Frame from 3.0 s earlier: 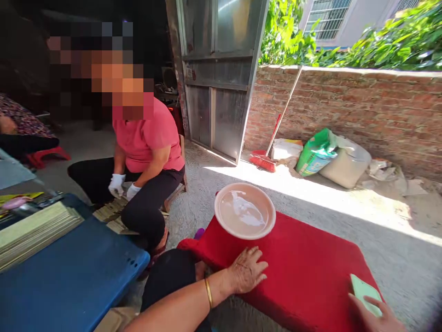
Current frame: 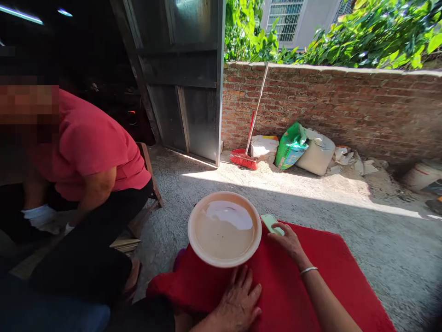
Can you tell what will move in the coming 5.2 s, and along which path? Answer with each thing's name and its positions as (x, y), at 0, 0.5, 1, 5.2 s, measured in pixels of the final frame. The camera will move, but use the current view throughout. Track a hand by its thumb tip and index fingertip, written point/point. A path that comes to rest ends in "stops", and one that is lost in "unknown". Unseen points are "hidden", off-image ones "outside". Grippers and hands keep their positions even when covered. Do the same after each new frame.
light green scrub brush: (273, 225) (296, 222) (342, 243) (324, 297)
left hand: (261, 313)/(261, 285) (263, 317)/(261, 286) (262, 320)/(261, 288) (234, 275)/(233, 281)
right hand: (272, 231)/(274, 227) (291, 227)/(296, 227) (330, 243)/(337, 245) (322, 316)/(323, 304)

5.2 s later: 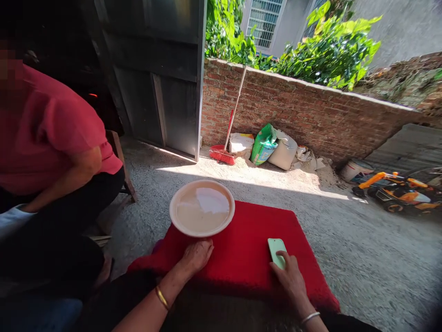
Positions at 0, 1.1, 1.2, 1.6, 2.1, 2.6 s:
light green scrub brush: (278, 252) (325, 300) (295, 299) (327, 282) (208, 298) (210, 285)
left hand: (211, 247)/(210, 252) (212, 247)/(211, 252) (211, 247)/(210, 252) (211, 247)/(210, 252) (211, 246)/(209, 249) (200, 243)/(199, 245)
right hand: (275, 263)/(277, 257) (309, 303)/(322, 306) (290, 315)/(298, 309) (316, 286)/(325, 289) (219, 316)/(214, 299) (215, 300)/(216, 289)

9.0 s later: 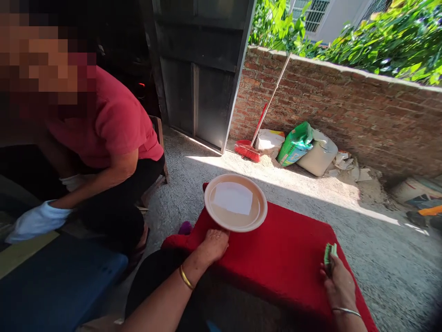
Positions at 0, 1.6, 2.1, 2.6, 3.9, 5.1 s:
light green scrub brush: (330, 256) (293, 212) (284, 211) (275, 209) (306, 238) (356, 273)
left hand: (226, 245)/(226, 236) (221, 247)/(226, 239) (221, 250)/(227, 239) (220, 250)/(227, 238) (224, 250)/(227, 238) (237, 252)/(240, 243)
right hand: (324, 245)/(327, 253) (290, 212)/(292, 214) unknown

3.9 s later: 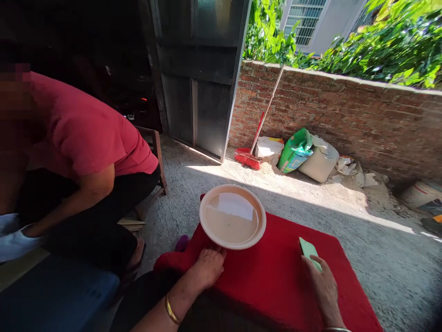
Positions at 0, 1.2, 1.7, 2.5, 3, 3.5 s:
light green scrub brush: (310, 254) (370, 297) (365, 292) (359, 287) (359, 283) (355, 273)
left hand: (221, 270)/(225, 256) (236, 271)/(240, 260) (229, 266)/(233, 256) (230, 263)/(232, 255) stops
right hand: (306, 255)/(306, 255) (348, 294)/(348, 290) unknown

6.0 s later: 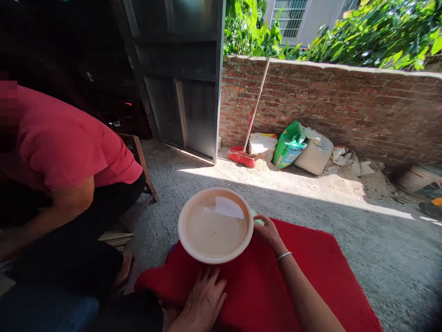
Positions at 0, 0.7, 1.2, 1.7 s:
light green scrub brush: (257, 219) (261, 229) (363, 282) (342, 288)
right hand: (252, 222)/(256, 219) (254, 234)/(257, 231) (352, 278)/(360, 284) (335, 294)/(335, 290)

